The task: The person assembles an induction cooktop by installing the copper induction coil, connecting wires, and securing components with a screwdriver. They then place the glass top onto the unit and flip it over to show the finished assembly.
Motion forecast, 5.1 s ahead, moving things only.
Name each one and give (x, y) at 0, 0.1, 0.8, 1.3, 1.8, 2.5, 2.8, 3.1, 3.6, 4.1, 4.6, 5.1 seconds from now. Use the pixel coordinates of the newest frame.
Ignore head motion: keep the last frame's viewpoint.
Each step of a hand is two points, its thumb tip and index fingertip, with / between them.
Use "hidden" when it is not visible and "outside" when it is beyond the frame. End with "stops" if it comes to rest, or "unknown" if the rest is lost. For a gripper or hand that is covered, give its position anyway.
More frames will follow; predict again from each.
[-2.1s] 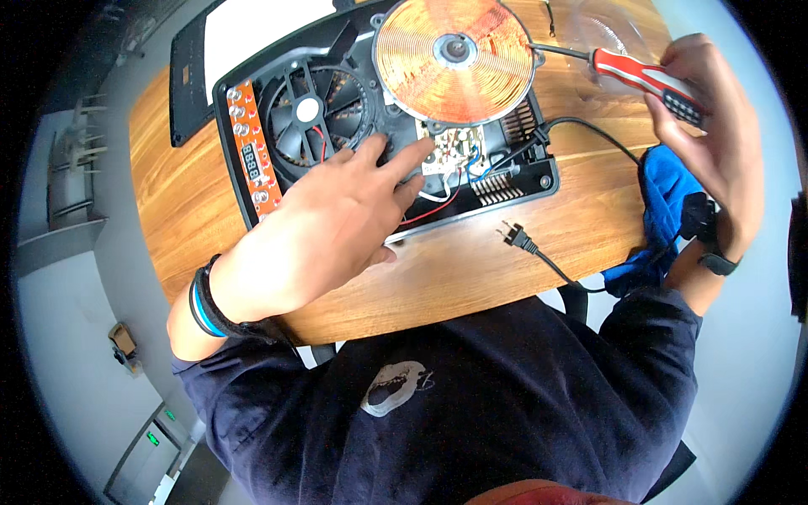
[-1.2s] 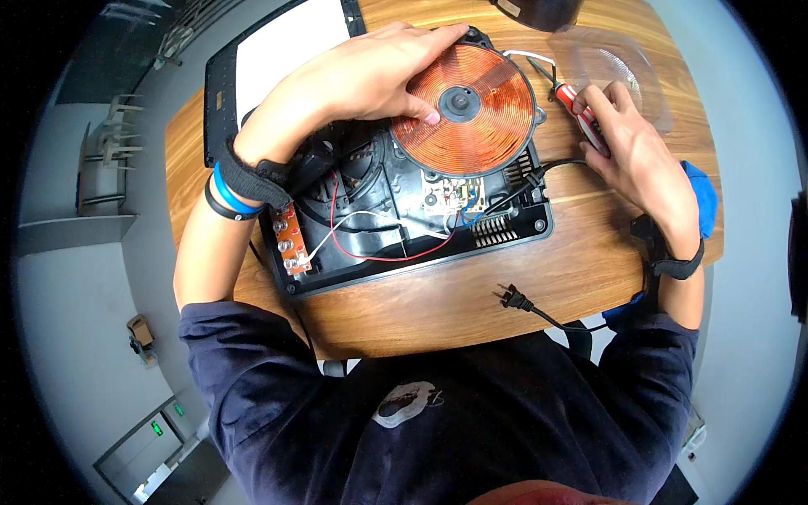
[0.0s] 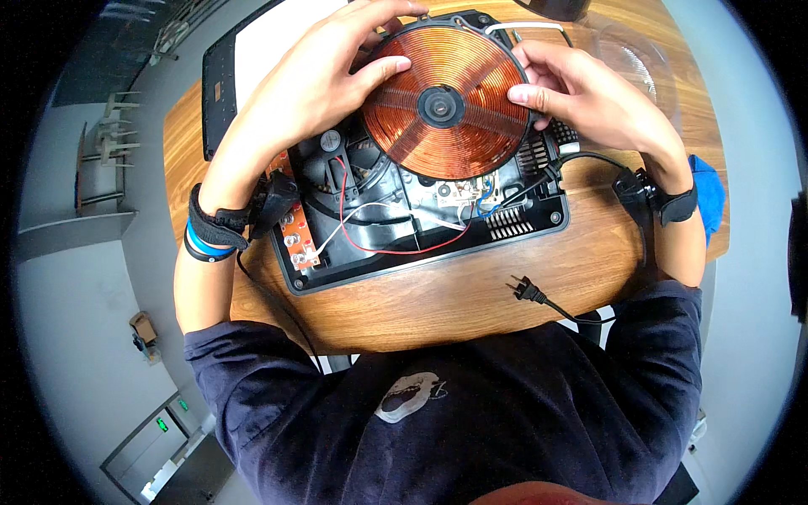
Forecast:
copper induction coil: (442, 105) (445, 106) (464, 115) (464, 114) (461, 107) (447, 115) (448, 115) (446, 116) (443, 120) (438, 120) (451, 120) (450, 122)
left hand: (415, 63)/(431, 4) (413, 68)/(431, 12) (381, 147)/(381, 94) (376, 140)/(409, 38) (375, 141)/(393, 39) (368, 159)/(373, 81) (375, 165)/(376, 80) (371, 170)/(372, 82) (368, 180)/(374, 85) (368, 179)/(369, 87) (435, 173)/(446, 64) (436, 192)/(449, 68)
right hand: (504, 97)/(505, 87) (507, 97)/(505, 83) (554, 144)/(534, 79) (556, 143)/(518, 75) (564, 125)/(513, 74) (545, 130)/(502, 88) (549, 121)/(503, 81) (553, 124)/(508, 88) (531, 129)/(500, 93) (537, 132)/(491, 93) (534, 122)/(499, 84) (544, 77)/(547, 63)

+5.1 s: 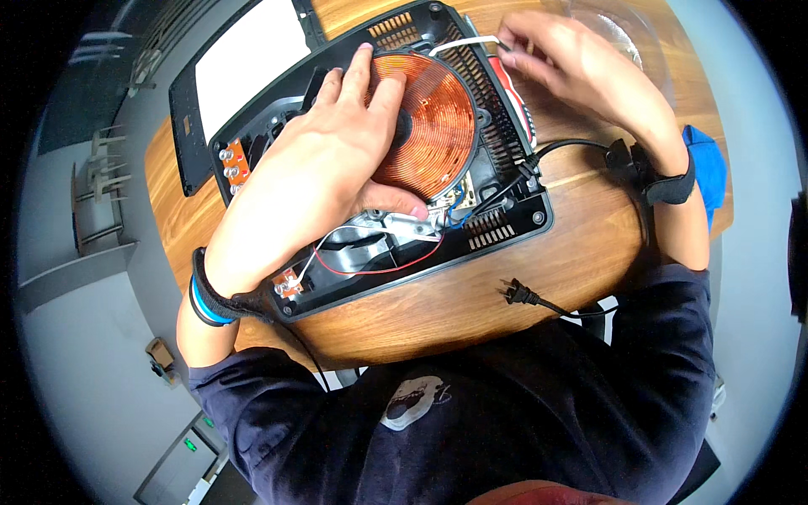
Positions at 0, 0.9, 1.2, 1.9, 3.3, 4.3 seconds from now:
copper induction coil: (410, 126) (402, 127) (408, 127) (403, 131) (387, 133) (386, 135)
left hand: (406, 204)/(398, 69) (401, 197)/(402, 66) (405, 192)/(406, 64) (392, 200)/(410, 71) (411, 202)/(414, 80) (426, 199)/(422, 81)
right hand: (509, 59)/(510, 43) (499, 96)/(487, 72) (510, 101)/(486, 66) (501, 86)/(474, 56) (438, 60)/(434, 54) (464, 82)/(451, 56)

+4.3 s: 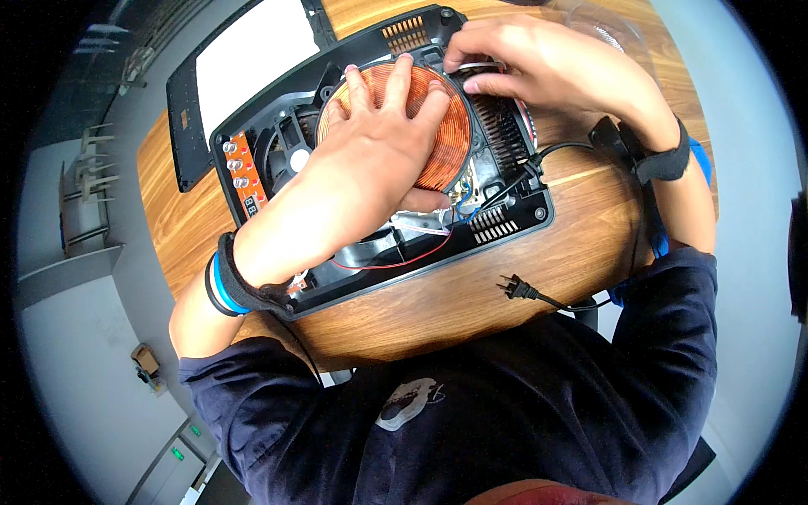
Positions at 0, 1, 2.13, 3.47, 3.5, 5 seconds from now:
left hand: (431, 197)/(433, 83) (430, 210)/(434, 95) (413, 214)/(400, 103) (388, 213)/(388, 109) (387, 212)/(387, 109) (359, 211)/(371, 126)
right hand: (474, 86)/(462, 60) (495, 122)/(457, 77) (495, 118)/(455, 80) (610, 49)/(610, 37) (611, 55)/(610, 41) (600, 61)/(608, 61)

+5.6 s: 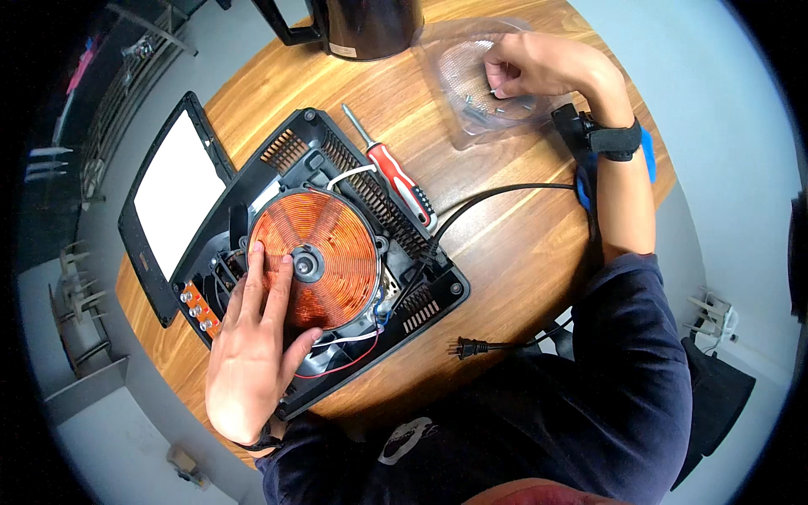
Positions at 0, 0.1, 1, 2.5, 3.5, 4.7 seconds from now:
red and white screwdriver: (390, 170) (390, 170) (390, 170) (390, 170) (412, 146) (379, 197)
small metal screw: hidden hidden hidden (355, 296) (329, 263) (287, 251)
left hand: (309, 334)/(284, 259) (309, 336)/(283, 260) (312, 338)/(285, 261) (338, 306)/(329, 289) (322, 279)/(314, 265) (279, 264)/(273, 248)
right hand: (500, 90)/(503, 82) (499, 90)/(502, 83) (477, 102)/(477, 88) (362, 285)/(357, 260) (438, 148)/(423, 128) (410, 207)/(378, 167)

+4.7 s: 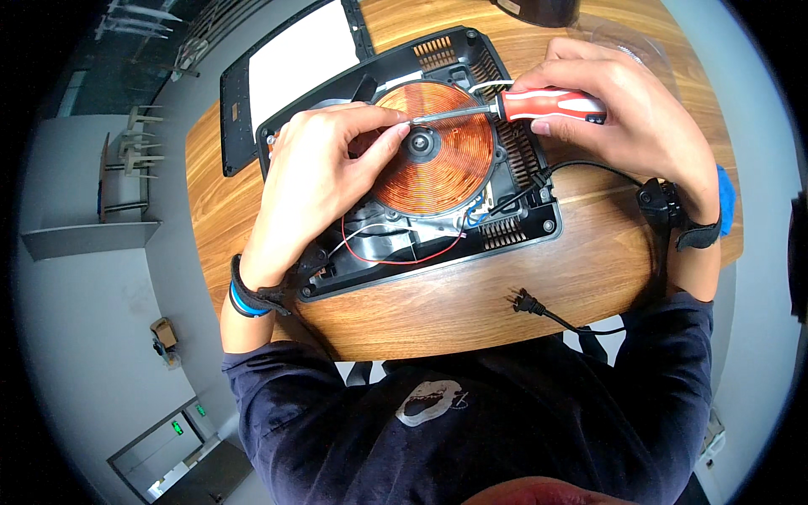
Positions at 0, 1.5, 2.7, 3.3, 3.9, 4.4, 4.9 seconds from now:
red and white screwdriver: (524, 106) (557, 59) (601, 131) (585, 136) (565, 137) (507, 135) (479, 128)
small metal screw: (414, 121) (448, 54) (503, 147) (497, 154) (492, 155) hidden hidden
left hand: (396, 134)/(394, 122) (413, 217)/(473, 142) (429, 212)/(474, 149) (429, 209)/(475, 145) (433, 205)/(475, 142) stops
right hand: (544, 129)/(529, 87) (563, 80)/(560, 58) (628, 159)/(618, 110) (617, 156)/(599, 114) (615, 150)/(586, 110) (538, 134)/(508, 79) (499, 116)/(493, 41)

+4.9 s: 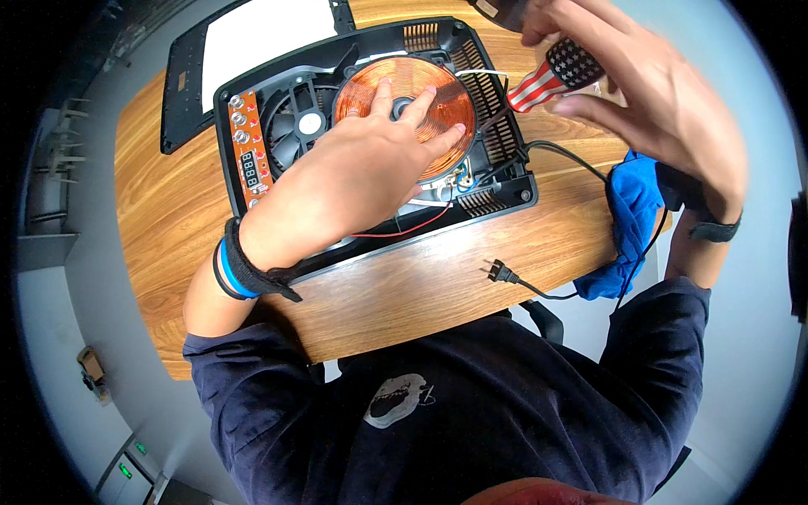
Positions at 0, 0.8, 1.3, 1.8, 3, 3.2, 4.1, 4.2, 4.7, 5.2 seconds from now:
red and white screwdriver: (533, 90) (522, 87) (514, 91) (512, 94) (572, 32) (553, 67) (534, 92) stops
black power cord with plug: (581, 162) (581, 162) (581, 162) (581, 162) (581, 162) (581, 162) (531, 154) (530, 157) (525, 169) (523, 170)
left hand: (406, 176)/(456, 124) (405, 174)/(454, 123) (406, 170)/(451, 121) (406, 168)/(453, 121) (404, 172)/(451, 120) (403, 174)/(453, 120) (406, 186)/(452, 131) (419, 192)/(464, 142) (443, 204)/(493, 183) (444, 205)/(499, 179)
right hand: (533, 87)/(542, 30) (538, 99)/(547, 46) (527, 114)/(547, 54) (527, 110)/(540, 50) (614, 38)/(605, 26) (579, 77)/(572, 67) (532, 163)/(527, 143) (532, 167)/(528, 148) (535, 171)/(534, 160) (533, 172)/(534, 162)

